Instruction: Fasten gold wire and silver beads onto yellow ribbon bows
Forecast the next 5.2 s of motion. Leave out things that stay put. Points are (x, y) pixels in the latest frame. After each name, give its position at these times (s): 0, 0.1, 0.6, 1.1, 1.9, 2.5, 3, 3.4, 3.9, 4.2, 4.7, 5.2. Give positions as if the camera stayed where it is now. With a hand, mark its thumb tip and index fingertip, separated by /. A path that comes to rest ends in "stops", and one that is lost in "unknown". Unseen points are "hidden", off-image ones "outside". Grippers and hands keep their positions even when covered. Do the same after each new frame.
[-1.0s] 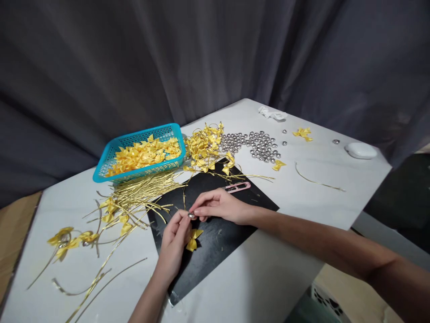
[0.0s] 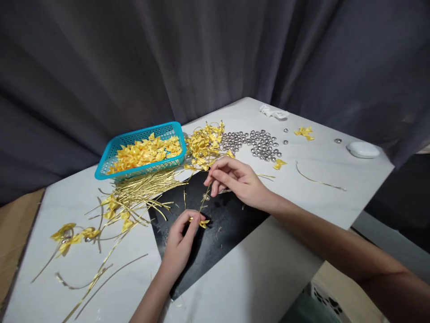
yellow ribbon bow with gold wire stem: (201, 223) (201, 223) (204, 224) (205, 224) (195, 214) (191, 221) (190, 226) (193, 226) (197, 222) (201, 216) (198, 211) (198, 212)
silver bead: (206, 196) (206, 196) (210, 199) (208, 216) (208, 221) (208, 224) hidden hidden hidden (205, 219) (199, 217) (202, 214)
left hand: (200, 215)/(204, 223) (200, 215)/(203, 222) (209, 225)/(199, 220) (209, 226)/(200, 217) (197, 218)/(190, 204) (205, 224)/(203, 228) (207, 225)/(203, 219) (205, 223)/(203, 225) (205, 221)/(204, 217) (202, 218)/(198, 207) (197, 216)/(197, 211) (195, 215)/(197, 210)
right hand: (213, 173)/(213, 175) (214, 171)/(214, 174) (214, 179)/(212, 183) (204, 205)/(203, 215) (204, 192)/(202, 196) (198, 206)/(194, 207) (196, 210)/(193, 212) (205, 191)/(203, 194) (212, 188)/(209, 195) (213, 180)/(211, 184) (213, 180)/(208, 183) (205, 198)/(198, 202)

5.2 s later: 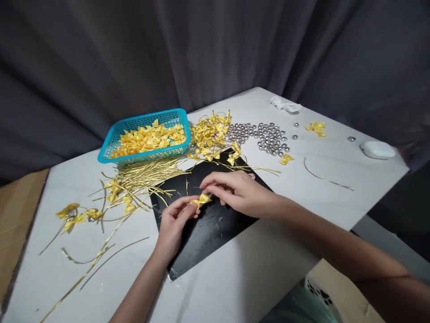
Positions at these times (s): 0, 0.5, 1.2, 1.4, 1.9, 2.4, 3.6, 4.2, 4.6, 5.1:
left hand: (198, 203)/(199, 198) (198, 202)/(195, 198) (198, 202)/(196, 200) (198, 203)/(195, 200) (198, 204)/(195, 203) (198, 205)/(193, 204) (195, 206)/(193, 204) (193, 215)/(195, 208) (194, 217)/(200, 211) (193, 214)/(200, 210)
right hand: (210, 187)/(202, 191) (211, 195)/(210, 201) (210, 196)/(208, 201) (209, 198)/(208, 203) (210, 199)/(208, 205) (209, 199)/(207, 205) (203, 204)/(199, 203) (201, 207)/(198, 208) (200, 208)/(198, 213) (201, 203)/(197, 203)

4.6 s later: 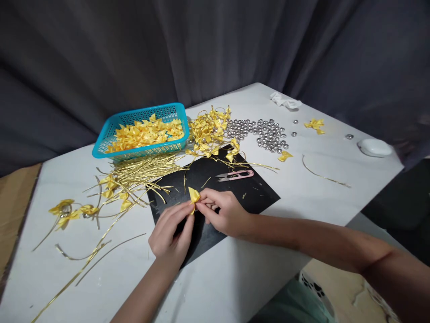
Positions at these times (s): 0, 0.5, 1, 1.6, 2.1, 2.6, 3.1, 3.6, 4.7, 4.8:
yellow ribbon bow with gold wire stem: (193, 197) (192, 195) (199, 210) (202, 205) (204, 200) (204, 200) (201, 203) (194, 201) (190, 207) (188, 204)
silver bead: hidden hidden (201, 211) (203, 202) (205, 193) (208, 204) (206, 202) (198, 200) hidden hidden
left hand: (192, 213)/(198, 207) (191, 210)/(197, 207) (195, 212)/(201, 211) (197, 215)/(203, 215) (201, 213)/(208, 213) (202, 212)/(209, 213) (201, 204)/(202, 204) (192, 195)/(190, 198) (191, 198)/(197, 197) (190, 198)/(192, 194)
right hand: (198, 204)/(195, 209) (199, 199)/(195, 199) (199, 199)/(198, 205) (197, 203)/(198, 212) (205, 184)/(204, 194) (210, 178)/(214, 176) (208, 170)/(213, 176) (200, 182)/(204, 188) (216, 159)/(220, 161) (216, 160)/(220, 161)

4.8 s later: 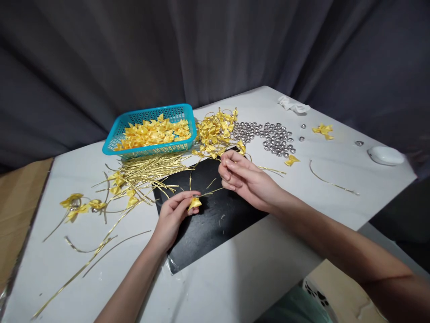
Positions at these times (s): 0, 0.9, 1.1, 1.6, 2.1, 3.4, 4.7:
yellow ribbon bow with gold wire stem: (195, 204) (196, 196) (195, 194) (195, 198) (195, 200) (209, 204) (206, 201)
silver bead: hidden hidden hidden hidden (193, 194) (203, 199) hidden
left hand: (196, 198)/(199, 194) (197, 195)/(194, 213) (198, 196)/(199, 205) (201, 201)/(196, 191) (198, 199)/(195, 191) (206, 202)/(199, 196) (203, 199)/(195, 198)
right hand: (224, 162)/(229, 163) (217, 168)/(219, 173) (211, 178)/(214, 184) (207, 183)/(208, 188) (205, 183)/(209, 188) (210, 179)/(212, 184) (214, 171)/(218, 176)

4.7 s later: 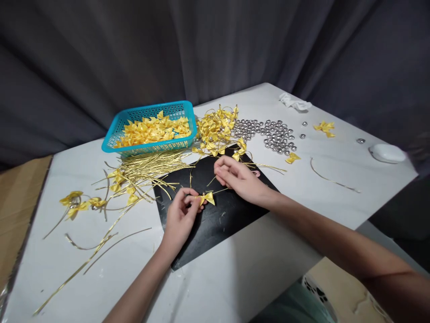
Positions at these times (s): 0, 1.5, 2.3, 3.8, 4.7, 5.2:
yellow ribbon bow with gold wire stem: (206, 198) (202, 200) (197, 192) (203, 201) (198, 200) (198, 200)
left hand: (204, 197)/(196, 196) (206, 198)/(203, 203) (198, 195)/(199, 196) (194, 199)/(192, 197) (187, 196)/(191, 197) (186, 195)/(189, 195)
right hand: (214, 168)/(219, 174) (200, 192)/(201, 194) (207, 195)/(211, 198) (189, 158)/(186, 159) (165, 157)/(163, 158) (173, 153)/(156, 147)

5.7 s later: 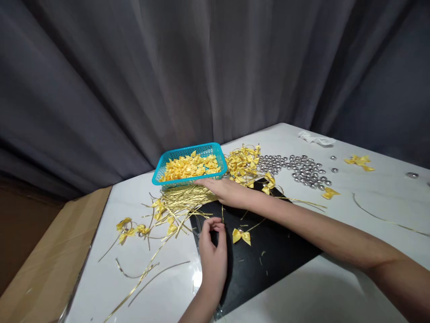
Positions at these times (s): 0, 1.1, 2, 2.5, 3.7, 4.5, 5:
gold wire strand: hidden (237, 236) (236, 238) (233, 226) (238, 230) stops
left hand: (222, 225)/(221, 222) (229, 234)/(226, 233) (231, 224)/(232, 236) (230, 226)/(228, 244) (233, 237)/(228, 249) (233, 238)/(230, 251) (234, 238)/(232, 251)
right hand: (218, 192)/(195, 185) (248, 232)/(241, 221) (240, 222)/(241, 229) (239, 225)/(242, 231) (237, 232)/(242, 236) stops

